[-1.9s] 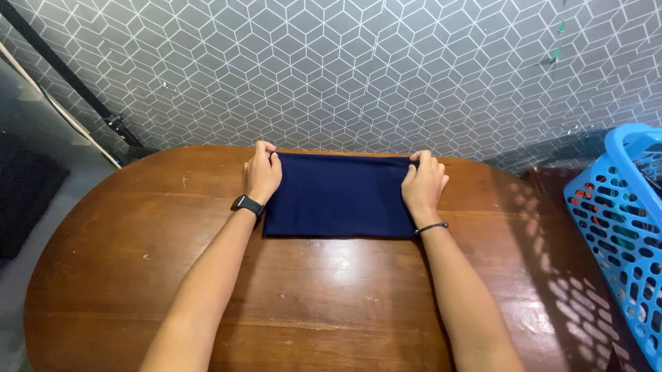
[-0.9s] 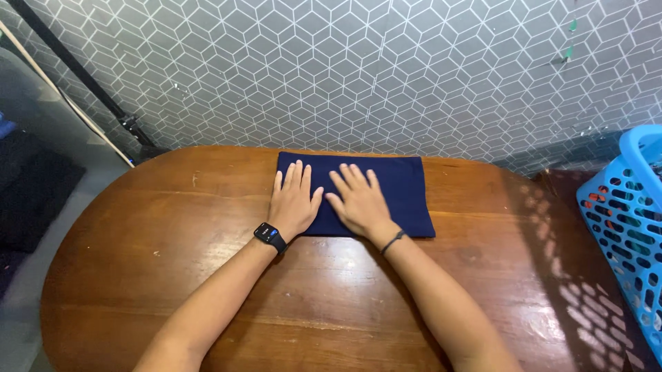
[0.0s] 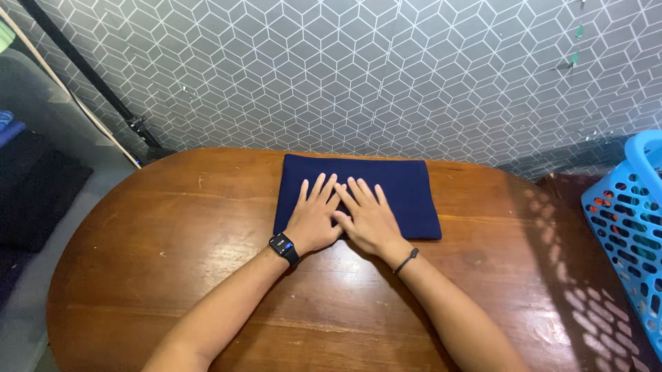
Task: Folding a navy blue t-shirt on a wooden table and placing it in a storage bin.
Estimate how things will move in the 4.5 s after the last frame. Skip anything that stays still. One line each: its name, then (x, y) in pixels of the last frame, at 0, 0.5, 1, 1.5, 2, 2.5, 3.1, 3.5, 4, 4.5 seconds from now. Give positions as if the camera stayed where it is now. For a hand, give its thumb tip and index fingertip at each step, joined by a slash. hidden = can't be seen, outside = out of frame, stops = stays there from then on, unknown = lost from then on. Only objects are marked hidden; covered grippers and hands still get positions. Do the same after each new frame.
left hand: (344, 220)/(342, 185) (352, 225)/(343, 184) (350, 226)/(342, 186) (326, 177)/(300, 157) (336, 182)/(326, 157) (346, 194)/(334, 162) (340, 187)/(332, 161) (289, 157)/(277, 158) (286, 156)/(276, 164) (286, 153)/(281, 158)
right hand: (336, 214)/(340, 184) (365, 188)/(388, 165) (377, 175)/(395, 157) (384, 177)/(401, 158) (342, 193)/(354, 166) (387, 175)/(407, 152) (382, 186)/(392, 164) (379, 188)/(392, 165) (280, 242)/(287, 235) (277, 244)/(282, 244)

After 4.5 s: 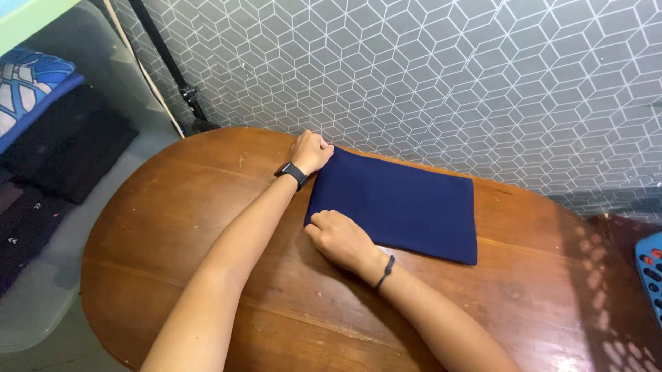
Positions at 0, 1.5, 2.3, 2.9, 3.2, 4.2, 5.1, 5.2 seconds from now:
left hand: (331, 148)/(325, 153) (460, 283)/(467, 274) (377, 183)/(374, 157) (374, 180)/(372, 156) (374, 180)/(371, 156) (352, 171)/(350, 147) (321, 179)/(308, 181) (327, 169)/(321, 176)
right hand: (314, 238)/(319, 239) (465, 188)/(473, 177) (412, 197)/(422, 174) (395, 205)/(410, 177) (431, 200)/(447, 179) (443, 167)/(406, 173) (448, 170)/(406, 180) (450, 170)/(406, 179)

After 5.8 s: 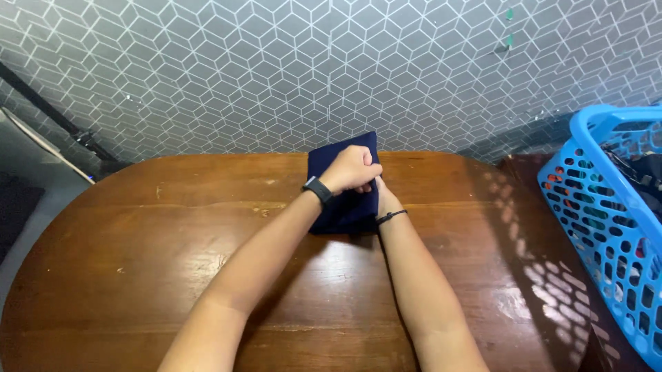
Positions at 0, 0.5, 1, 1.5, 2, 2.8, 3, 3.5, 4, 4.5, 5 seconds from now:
navy blue t-shirt: (342, 191) (355, 189) (363, 186) (363, 187) (365, 188) (316, 232) (317, 230) (328, 205) (320, 207) stops
left hand: (378, 167)/(366, 169) (351, 165)/(347, 164) (356, 191)/(346, 166) (339, 193)/(332, 168) (362, 231)/(355, 184) (301, 190)/(302, 187) (298, 188)/(300, 184) (288, 174)/(296, 169) (340, 210)/(334, 185) (319, 209)/(310, 180) (317, 215)/(305, 179)
right hand: (362, 160)/(365, 177) (365, 157)/(358, 164) (379, 156)/(387, 159) (374, 160)/(379, 155) (394, 166)/(404, 164) (345, 212)/(356, 200) (351, 205)/(357, 202) (351, 167)/(356, 163) (341, 162)/(346, 150) (314, 187)/(311, 174) (318, 191)/(319, 168)

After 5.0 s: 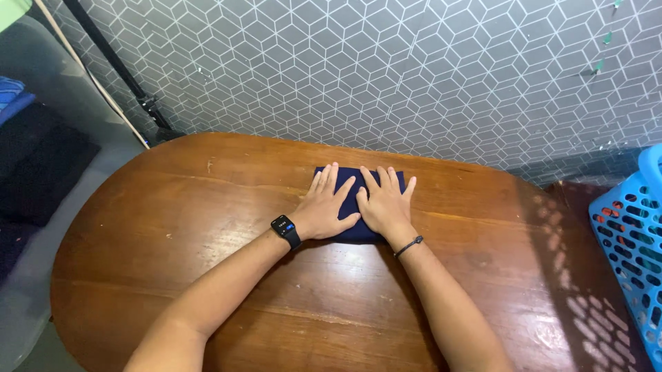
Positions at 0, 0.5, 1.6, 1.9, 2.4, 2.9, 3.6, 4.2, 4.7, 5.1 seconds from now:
navy blue t-shirt: (359, 205) (346, 215) (345, 236) (354, 242) (356, 244) (368, 235) (366, 225) (349, 213) stops
left hand: (357, 215)/(350, 176) (327, 189)/(310, 174) (332, 192)/(323, 183) (346, 206)/(344, 189) (351, 205)/(348, 189) (357, 207)/(335, 211) (338, 197)/(318, 209) (363, 210)/(359, 184) (362, 222)/(368, 187) (350, 215)/(345, 177)
right hand: (361, 191)/(365, 167) (347, 195)/(359, 166) (345, 198)/(363, 186) (359, 192)/(373, 192) (362, 194)/(357, 194) (383, 188)/(373, 189) (391, 171)/(388, 183) (382, 172)/(379, 175) (342, 197)/(348, 174) (365, 192)/(372, 172)

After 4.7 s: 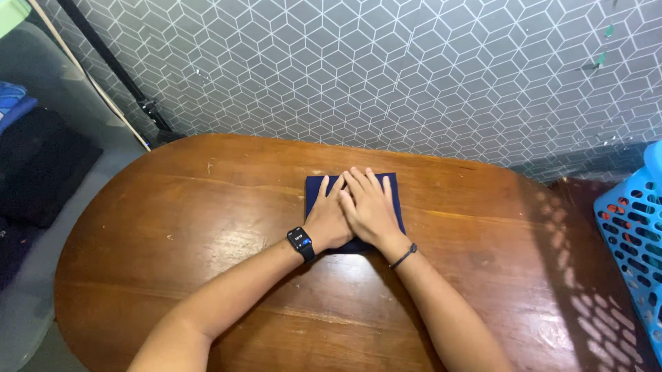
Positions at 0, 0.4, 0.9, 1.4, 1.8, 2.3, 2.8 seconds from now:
navy blue t-shirt: (354, 212) (354, 212) (345, 217) (352, 195) (384, 196) (337, 185) (278, 199)
left hand: (362, 220)/(368, 186) (351, 214)/(345, 176) (360, 189)/(368, 170) (350, 181)/(357, 168) (355, 180)/(369, 156) (288, 152)/(313, 128) (257, 173)/(251, 153)
right hand: (342, 195)/(348, 173) (365, 191)/(372, 170) (369, 198)/(377, 175) (392, 208)/(382, 188) (420, 151)/(424, 137) (363, 181)/(353, 160) (311, 199)/(308, 186)

